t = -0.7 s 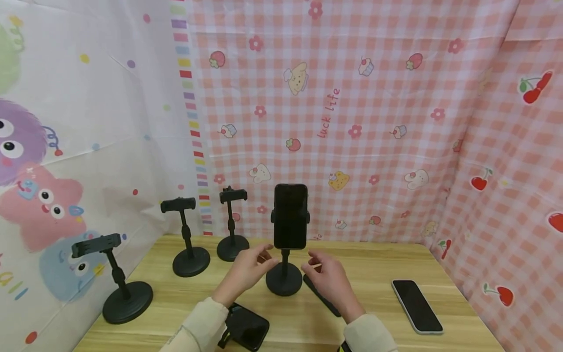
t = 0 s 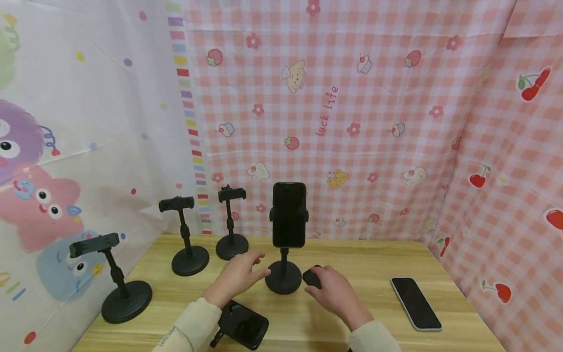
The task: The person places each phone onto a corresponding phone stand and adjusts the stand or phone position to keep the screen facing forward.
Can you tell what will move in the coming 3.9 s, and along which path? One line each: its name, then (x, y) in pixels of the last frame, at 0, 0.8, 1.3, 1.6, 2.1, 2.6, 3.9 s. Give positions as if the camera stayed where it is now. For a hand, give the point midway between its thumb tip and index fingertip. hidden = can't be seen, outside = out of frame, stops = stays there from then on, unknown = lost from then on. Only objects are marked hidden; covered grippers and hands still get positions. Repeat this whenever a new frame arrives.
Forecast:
left hand: (268, 259) (253, 266) (243, 264) (236, 262) (230, 259) (223, 257) (225, 246)
right hand: (305, 274) (324, 303) (328, 315) (328, 319) (330, 327) stops

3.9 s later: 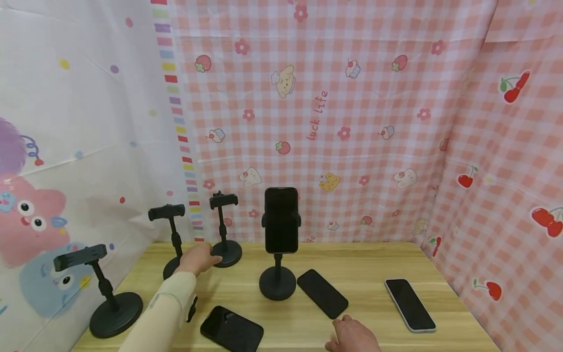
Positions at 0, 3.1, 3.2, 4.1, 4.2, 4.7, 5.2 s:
left hand: (218, 253) (224, 215) (225, 214) (230, 219) (229, 221) (227, 214) (229, 214)

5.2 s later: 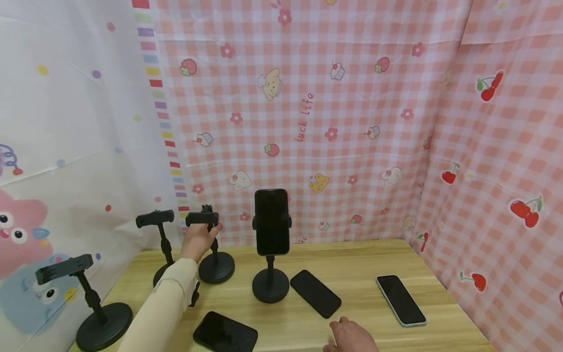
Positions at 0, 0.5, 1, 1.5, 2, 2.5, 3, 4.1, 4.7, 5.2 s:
black phone stand: (214, 246) (216, 250) (222, 255) (223, 262) (225, 265) stops
left hand: (220, 218) (220, 228) (223, 237) (225, 241) (225, 243) (225, 247) (226, 246) (217, 237) (217, 234) (222, 232)

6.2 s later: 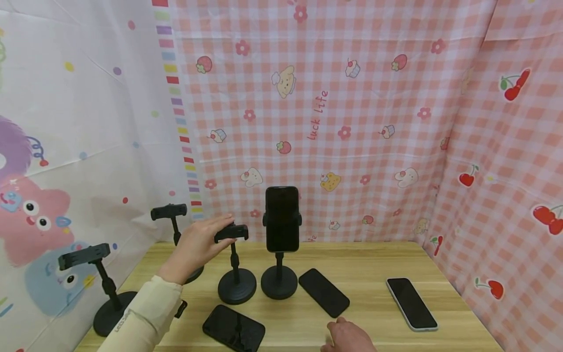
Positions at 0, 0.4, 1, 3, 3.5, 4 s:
left hand: (236, 228) (237, 226) (237, 223) (236, 221) (225, 234) (221, 254)

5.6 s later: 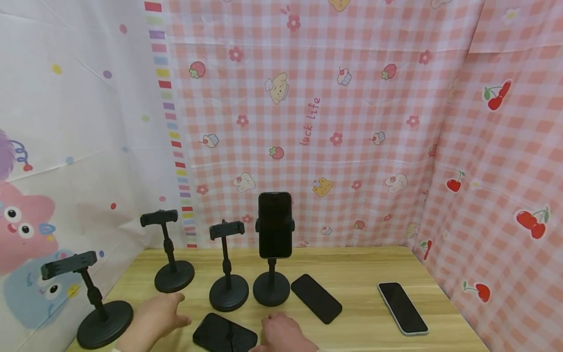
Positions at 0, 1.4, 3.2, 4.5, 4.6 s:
black smartphone: (225, 335) (223, 335) (233, 338) (239, 335) (239, 334)
left hand: (190, 306) (178, 323) (181, 321) (184, 314) (185, 313)
right hand: (258, 336) (244, 332) (251, 339) (257, 339) (257, 339)

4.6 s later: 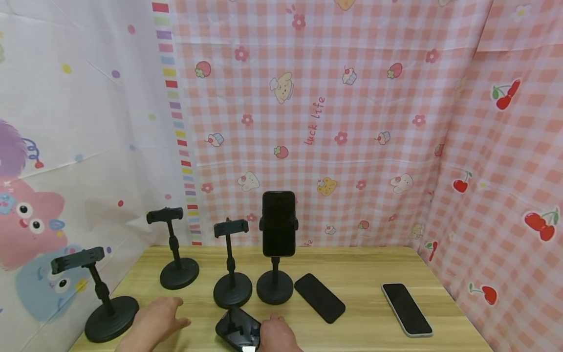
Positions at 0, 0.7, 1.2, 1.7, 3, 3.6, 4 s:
black smartphone: (242, 331) (245, 318) (247, 309) (249, 299) (245, 282) (243, 270) (243, 264)
left hand: (189, 309) (192, 296) (196, 287) (200, 273) (214, 236) (219, 230) (220, 227)
right hand: (260, 336) (257, 330) (255, 314) (257, 309) (252, 292) (248, 281) (246, 276)

